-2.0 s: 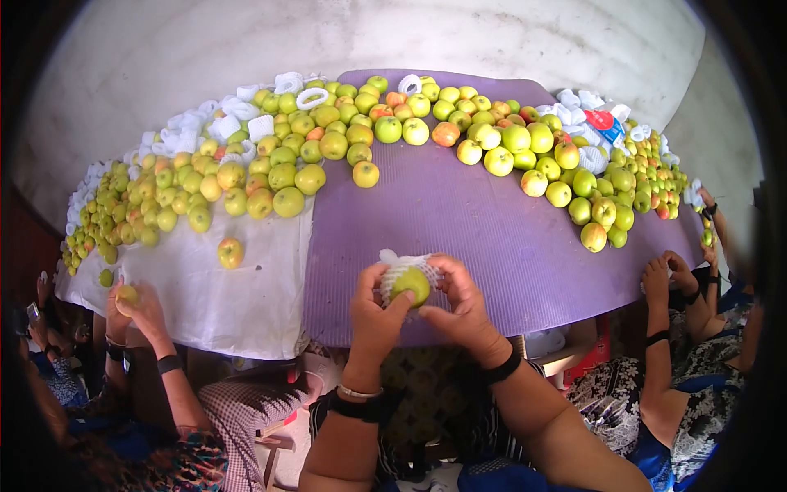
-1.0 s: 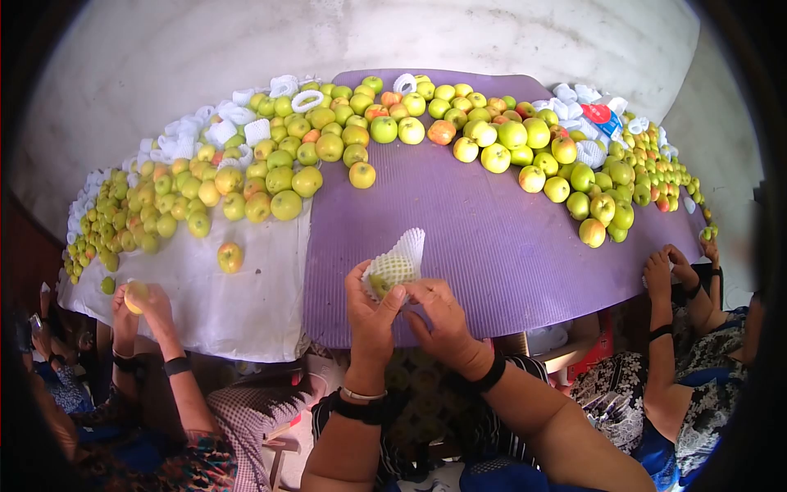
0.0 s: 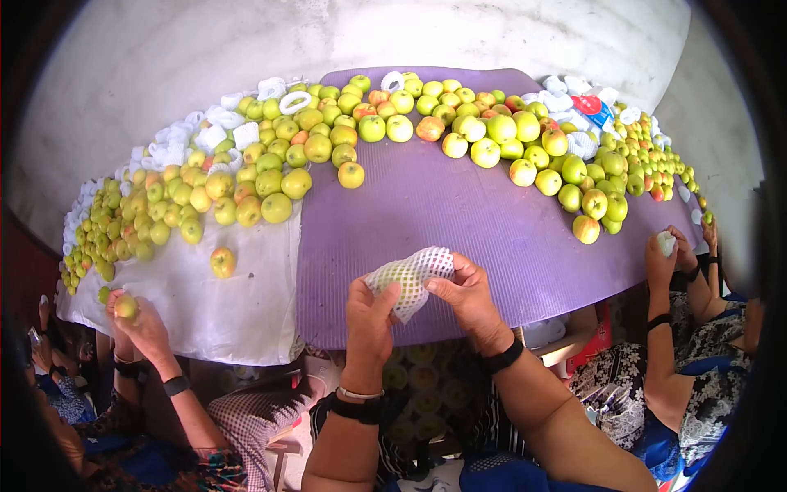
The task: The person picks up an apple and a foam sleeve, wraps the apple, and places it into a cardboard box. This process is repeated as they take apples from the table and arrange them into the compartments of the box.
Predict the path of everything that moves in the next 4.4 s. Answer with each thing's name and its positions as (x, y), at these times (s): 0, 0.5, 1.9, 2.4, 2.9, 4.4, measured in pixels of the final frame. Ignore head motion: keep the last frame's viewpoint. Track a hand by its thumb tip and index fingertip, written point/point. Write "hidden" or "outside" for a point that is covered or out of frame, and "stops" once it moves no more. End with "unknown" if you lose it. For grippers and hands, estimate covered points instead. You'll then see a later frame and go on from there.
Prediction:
green apple with red blush: (398, 287) (409, 286) (403, 293) (420, 302) (390, 299) (427, 441)
white foam net sleeve: (409, 278) (419, 279) (403, 290) (420, 302) (391, 304) (427, 443)
left hand: (394, 287)/(385, 272) (420, 298)/(402, 268) (366, 282)/(394, 266) (387, 285)/(410, 273) (368, 290)/(391, 279) (429, 455)/(426, 429)
right hand: (428, 280)/(427, 262) (435, 274)/(432, 259) (429, 285)/(436, 265) (444, 269)/(436, 275) (433, 275)/(431, 275) (448, 438)/(431, 421)

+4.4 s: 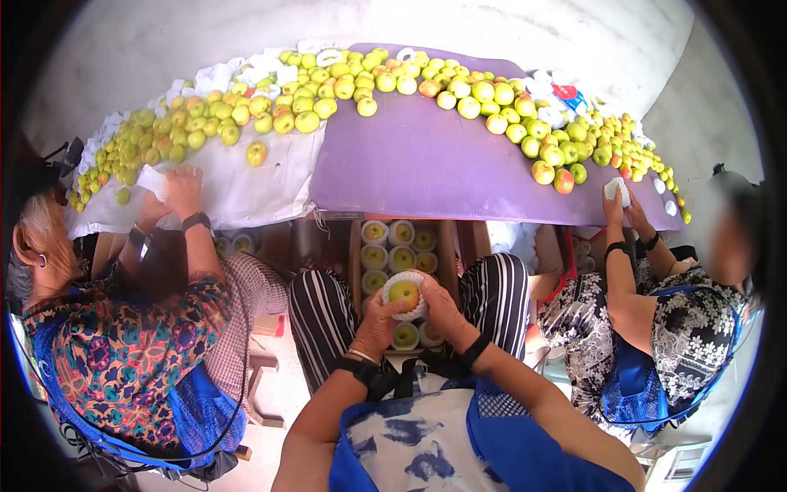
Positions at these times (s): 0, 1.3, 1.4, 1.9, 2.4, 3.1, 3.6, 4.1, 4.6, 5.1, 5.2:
green apple with red blush: (403, 294) (421, 263) (424, 255) (425, 274) (426, 284) stops
white foam net sleeve: (403, 296) (417, 265) (421, 258) (423, 274) (424, 284) (427, 282) stops
left hand: (404, 300)/(403, 283) (388, 290)/(385, 292) (386, 287)/(385, 289) (386, 282)/(387, 282) (390, 283)/(390, 282) (395, 283)/(395, 281) (395, 288)/(396, 287) (398, 291)/(399, 291) (403, 292)/(404, 293) (410, 292)/(412, 293) (410, 293)/(412, 295)
right hand: (422, 284)/(408, 273) (413, 274)/(416, 252) (419, 263)/(427, 243) (422, 283)/(423, 261) (420, 297)/(419, 278) (419, 293)/(422, 274) (461, 247)/(462, 254) (500, 251)/(501, 250) (492, 250)/(492, 242) (514, 265)/(515, 264) (522, 260)/(520, 264)

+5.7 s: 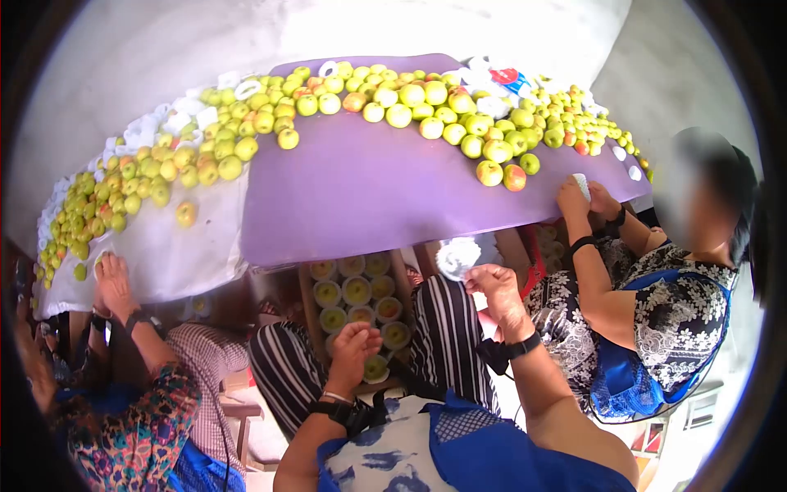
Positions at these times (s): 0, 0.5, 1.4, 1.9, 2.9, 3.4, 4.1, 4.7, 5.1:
white foam net sleeve: (457, 257) (355, 328) (366, 333) (365, 332) (347, 339) (345, 343) hidden hidden hidden
left hand: (364, 331)/(367, 326) (355, 343)/(356, 326) (351, 343)/(363, 328) (336, 335)/(350, 322) (346, 338)/(342, 331) (337, 333)/(336, 322) (340, 338)/(351, 358) (355, 346)/(357, 369) (339, 338)/(350, 360)
right hand: (473, 273)/(468, 275) (362, 339)/(367, 337) (380, 319)/(371, 313) (380, 312)/(364, 314) (354, 364)/(352, 326) (361, 370)/(359, 369) (349, 372)/(355, 364) (352, 372)/(353, 367) (349, 359)/(351, 355)

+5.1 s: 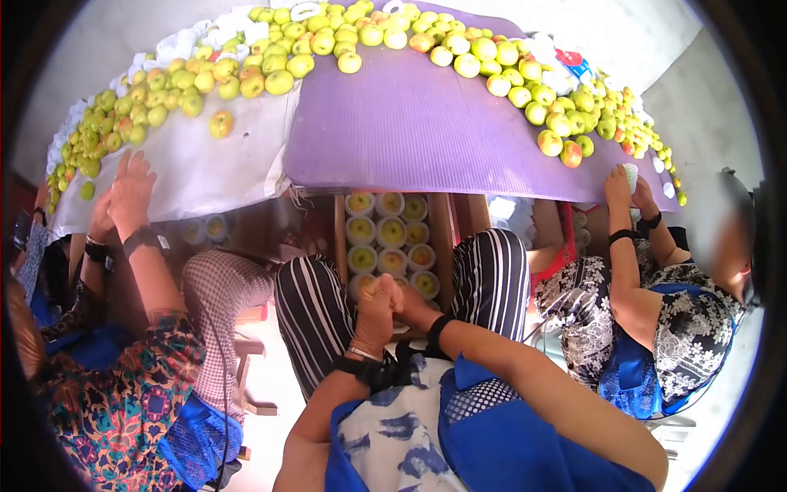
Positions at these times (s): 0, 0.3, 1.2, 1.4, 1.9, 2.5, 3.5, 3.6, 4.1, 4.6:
white foam net sleeve: hidden (403, 278) (395, 290) (400, 287) (391, 291) (391, 282) (400, 278) (400, 279) (397, 275) (376, 274)
yellow-green apple: (557, 123) (557, 123) (557, 123) (557, 123) (557, 123) (557, 123) (560, 123) (562, 121) (488, 202) (403, 281)
left hand: (390, 277)/(395, 304) (342, 266)/(363, 272) (386, 291)/(389, 286) (401, 298)/(401, 289) (395, 298)/(396, 293) (370, 280)/(372, 278) (377, 277)/(381, 276) stops
right hand: (380, 304)/(381, 300) (388, 289)/(391, 281) (388, 298)/(393, 293) (392, 297)/(396, 292) (392, 298)/(393, 292) (507, 202)/(518, 181) (549, 128)/(570, 126) (553, 126)/(572, 122) (480, 221)/(487, 186) (416, 280)/(408, 261)

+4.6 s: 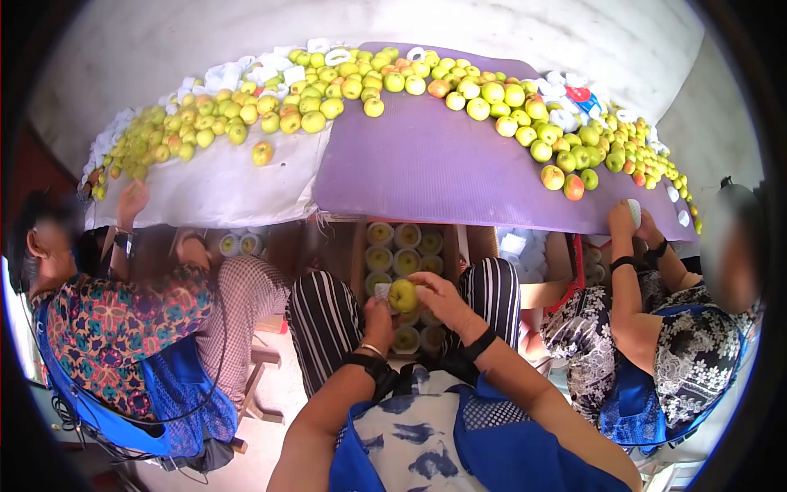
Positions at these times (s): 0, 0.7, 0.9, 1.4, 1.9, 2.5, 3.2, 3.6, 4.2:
white foam net sleeve: (384, 292) (390, 292) (385, 299) (395, 298) (400, 300) (410, 290) (402, 290) (407, 289) (414, 283)
yellow-green apple: (403, 295) (415, 300) (419, 296) (414, 300) (413, 300) (412, 297) (402, 294) (409, 292) (417, 286)
left hand: (385, 297)/(389, 290) (387, 296)/(385, 293) (386, 297)/(381, 300) (398, 296)/(396, 297) (390, 295)/(388, 293) (407, 302)/(397, 294) (391, 294)/(387, 287) (405, 295)/(396, 283) (405, 293)/(399, 283)
right hand: (414, 294)/(410, 279) (422, 299)/(409, 291) (432, 293)/(412, 284) (425, 292)/(406, 290) (410, 305)/(412, 293) (407, 311)/(418, 282) (418, 290)/(419, 289) (404, 304)/(408, 272) (413, 299)/(420, 266)

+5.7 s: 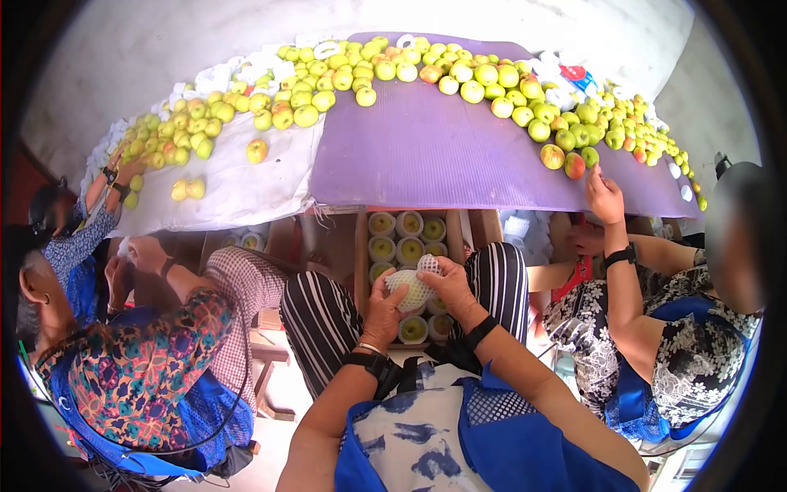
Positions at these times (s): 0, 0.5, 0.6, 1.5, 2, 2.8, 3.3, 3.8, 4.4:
white foam net sleeve: (409, 287) (403, 277) (398, 271) (397, 268) (402, 284) (407, 298) (392, 288) (381, 293) (390, 304)
yellow-green apple: (405, 290) (403, 282) (398, 277) (397, 268) (406, 283) (410, 299) (390, 284) (381, 291) (394, 300)
left hand: (405, 286)/(398, 273) (406, 281)/(399, 269) (398, 279)/(391, 268) (371, 266)/(391, 253) (389, 279)/(396, 263) (391, 292)/(403, 277) (365, 281)/(388, 271) (361, 283)/(382, 273) (369, 286)/(391, 282)
right hand: (421, 274)/(420, 265) (413, 278)/(407, 264) (407, 282)/(401, 271) (414, 287)/(417, 276) (426, 278)/(420, 263) (428, 272)/(419, 276) (418, 280)/(408, 275) (405, 299)/(406, 288) (405, 318)/(400, 271)

